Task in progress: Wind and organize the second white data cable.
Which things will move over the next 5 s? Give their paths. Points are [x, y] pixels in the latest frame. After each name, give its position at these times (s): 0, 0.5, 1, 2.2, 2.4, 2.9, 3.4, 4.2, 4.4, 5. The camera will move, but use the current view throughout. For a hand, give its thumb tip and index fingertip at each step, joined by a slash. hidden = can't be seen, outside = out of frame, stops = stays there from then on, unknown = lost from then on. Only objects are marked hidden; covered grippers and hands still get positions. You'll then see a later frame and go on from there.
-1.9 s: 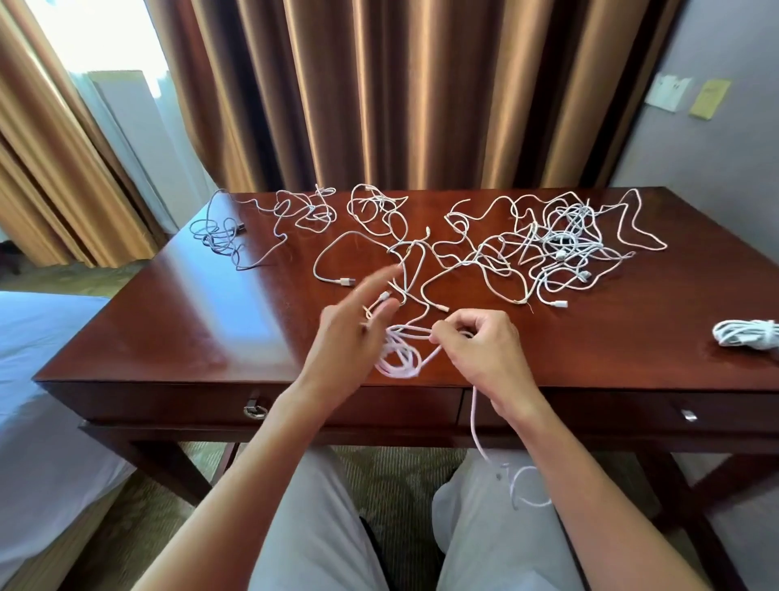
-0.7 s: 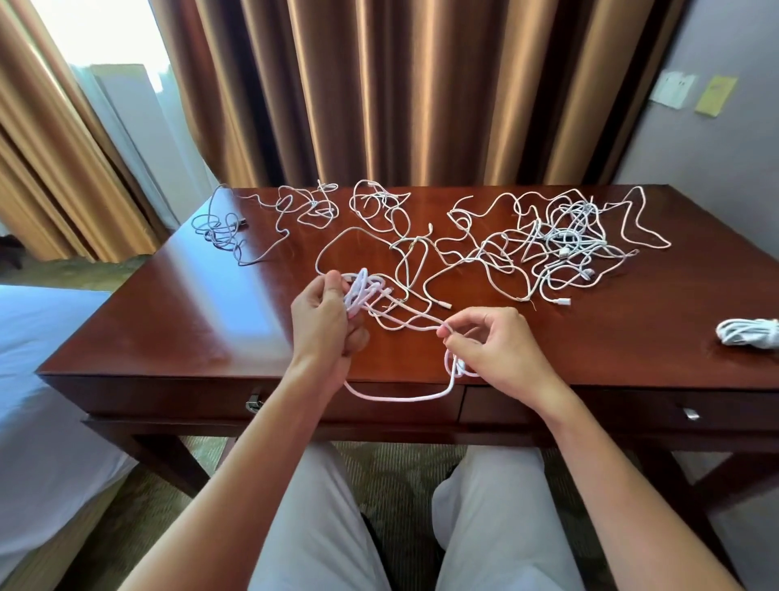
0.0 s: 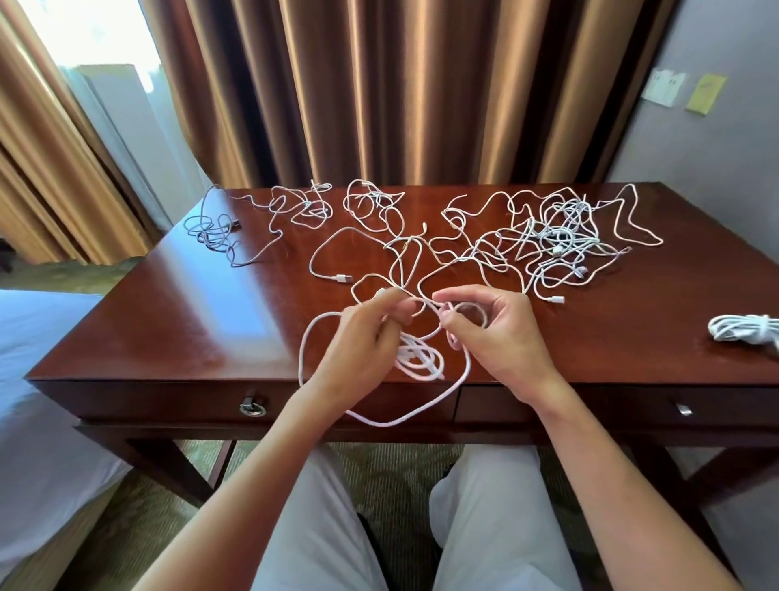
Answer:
thick white data cable: [416, 353] [383, 308] [372, 301] [358, 309] [371, 304] [366, 275] [382, 297] [387, 280] [369, 274] [414, 282]
left hand: [403, 302]/[406, 324] [360, 268]/[373, 287] [363, 275]/[387, 273] [329, 269]/[352, 288] [353, 252]/[373, 271] [264, 278]/[262, 268] [216, 293]/[208, 285] [367, 233]/[387, 251] [327, 221]/[352, 238] [382, 269]/[419, 293]
right hand: [443, 314]/[435, 298] [446, 349]/[428, 347] [420, 356]/[405, 357] [521, 284]/[537, 282] [451, 314]/[437, 277] [502, 273]/[504, 303] [618, 293]/[596, 297] [382, 311]/[355, 296] [390, 287]/[386, 318] [380, 265]/[371, 274]

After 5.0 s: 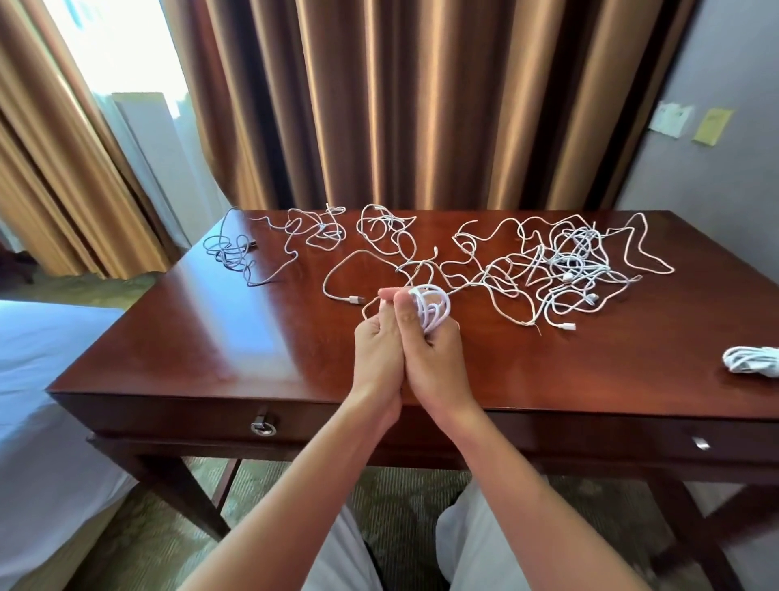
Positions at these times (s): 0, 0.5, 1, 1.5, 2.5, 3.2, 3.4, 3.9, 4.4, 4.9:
thick white data cable: [427, 307] [413, 329] [404, 302] [405, 304] [408, 309] [399, 342] [394, 343] [381, 322] [370, 315] [390, 317]
left hand: [396, 294]/[432, 318] [436, 306]/[410, 311] [367, 259]/[378, 317] [396, 301]/[409, 315] [361, 276]/[391, 297] [386, 272]/[378, 322] [383, 264]/[369, 313] [366, 278]/[363, 308] [377, 294]/[364, 311] [376, 289]/[381, 308]
right hand: [396, 291]/[386, 299] [382, 351]/[393, 351] [384, 318]/[421, 322] [387, 303]/[378, 302] [403, 307]/[398, 318] [397, 313]/[383, 349] [399, 310]/[389, 350] [421, 326]/[404, 321] [413, 345]/[400, 345] [402, 379]/[391, 368]

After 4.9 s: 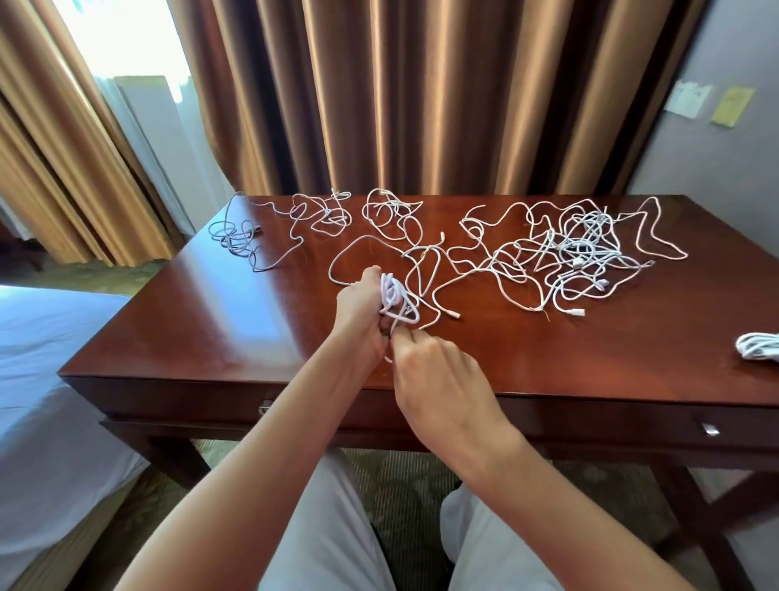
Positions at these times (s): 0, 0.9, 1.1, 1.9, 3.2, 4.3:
thick white data cable: [397, 301] [430, 354] [431, 348] [400, 321] [428, 346] [430, 336]
left hand: [382, 273]/[387, 292] [415, 264]/[415, 322] [416, 262]/[426, 315] [374, 246]/[361, 299] [404, 251]/[396, 317] [395, 240]/[393, 308]
right hand: [409, 363]/[398, 352] [402, 332]/[427, 317] [413, 312]/[428, 307] [379, 362]/[384, 384] [414, 316]/[426, 313] [423, 316]/[431, 312]

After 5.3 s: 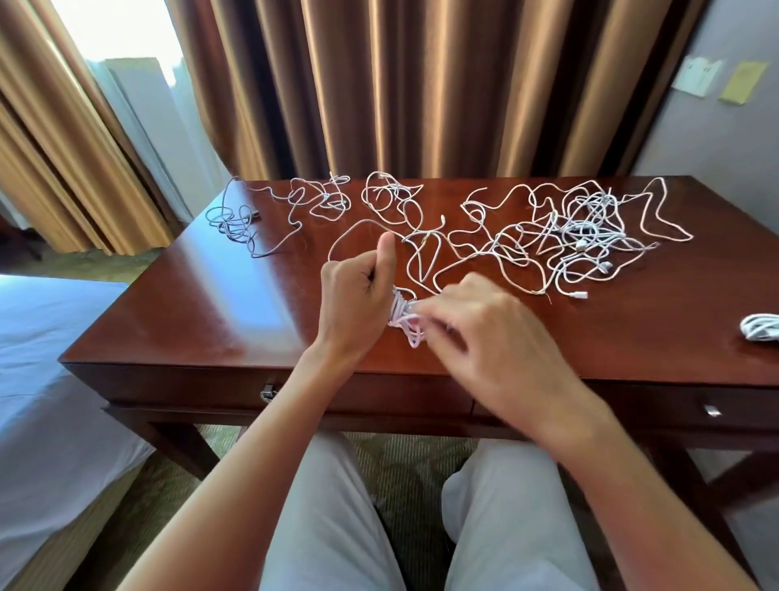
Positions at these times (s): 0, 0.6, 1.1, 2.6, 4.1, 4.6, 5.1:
thick white data cable: [407, 317] [409, 304] [388, 293] [446, 324] [439, 296] [422, 286] [437, 276]
left hand: [387, 232]/[365, 295] [363, 225]/[374, 287] [334, 236]/[358, 291] [413, 252]/[408, 314] [418, 285]/[433, 288] [421, 288]/[428, 282] [423, 275]/[434, 270]
right hand: [416, 320]/[412, 325] [412, 330]/[389, 316] [384, 355]/[400, 379] [419, 300]/[433, 319] [436, 313]/[442, 297] [450, 294]/[445, 253] [448, 285]/[448, 276]

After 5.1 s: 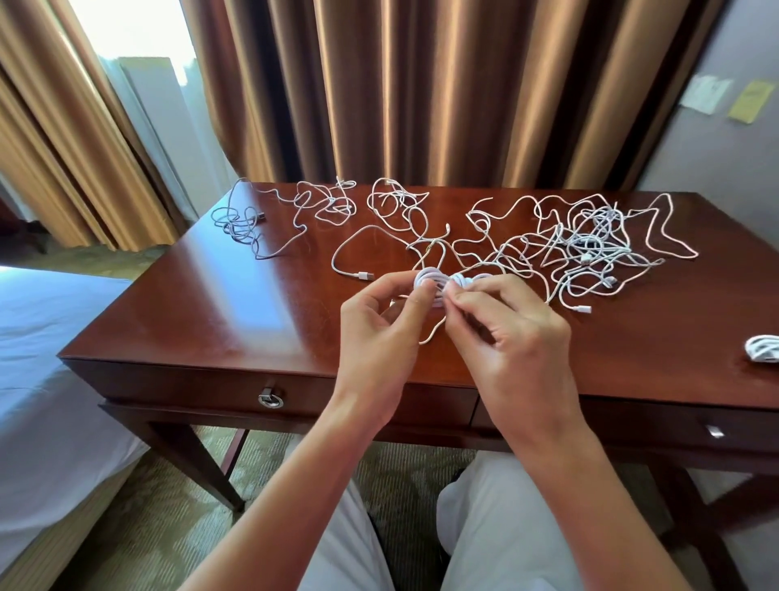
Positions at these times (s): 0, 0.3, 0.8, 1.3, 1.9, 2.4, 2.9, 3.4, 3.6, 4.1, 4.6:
thick white data cable: [442, 286] [443, 281] [434, 287] [449, 301] [457, 325] [536, 318] [661, 299] outside outside [770, 323] [770, 323]
left hand: [427, 285]/[439, 281] [434, 289]/[443, 280] [431, 291]/[439, 284] [442, 298]/[449, 290] [439, 311]/[459, 303] [499, 294]/[508, 300] [619, 294]/[616, 297] [749, 307]/[757, 307] [747, 313]/[749, 312] [696, 297]/[701, 306] [478, 290]/[461, 280]
right hand: [453, 297]/[453, 287] [444, 301]/[452, 307] [444, 305]/[438, 300] [442, 301]/[454, 273] [461, 308]/[469, 307] [560, 289]/[535, 287] [653, 310]/[669, 294] outside outside outside/[778, 283] [516, 282]/[509, 285]

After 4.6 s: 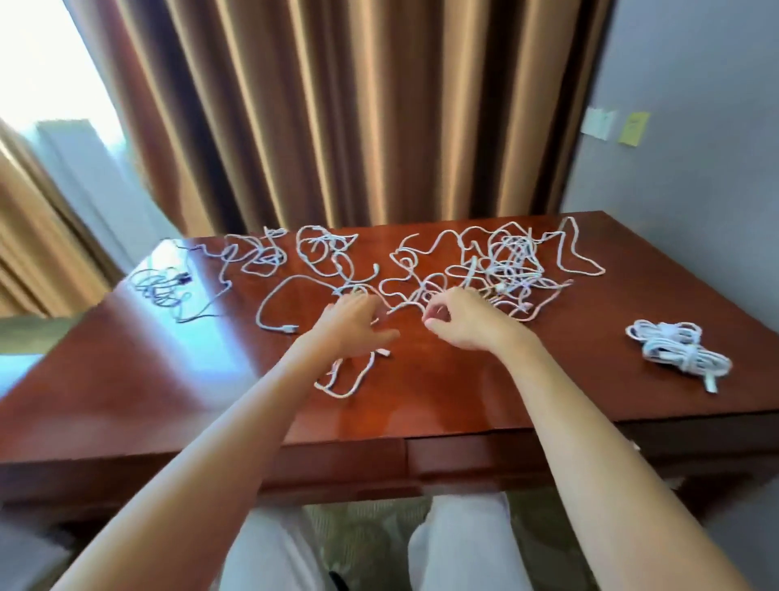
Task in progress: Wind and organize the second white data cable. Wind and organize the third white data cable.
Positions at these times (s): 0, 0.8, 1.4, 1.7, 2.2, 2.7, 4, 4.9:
thin white data cable: [355, 366] [271, 370] [313, 398] [279, 343] [293, 339] [300, 342] [288, 368] [329, 326]
left hand: [396, 334]/[380, 325] [274, 334]/[285, 322] [300, 334]/[308, 345] [291, 292]/[275, 334] [294, 281]/[301, 318] [309, 287]/[321, 313] [297, 308]/[303, 271] [269, 304]/[311, 323]
right hand: [429, 322]/[424, 325] [260, 395]/[271, 411] [250, 377]/[268, 406] [331, 342]/[339, 309] [346, 280]/[330, 311] [352, 276]/[336, 280] [276, 326]/[271, 366] [345, 287]/[335, 310]

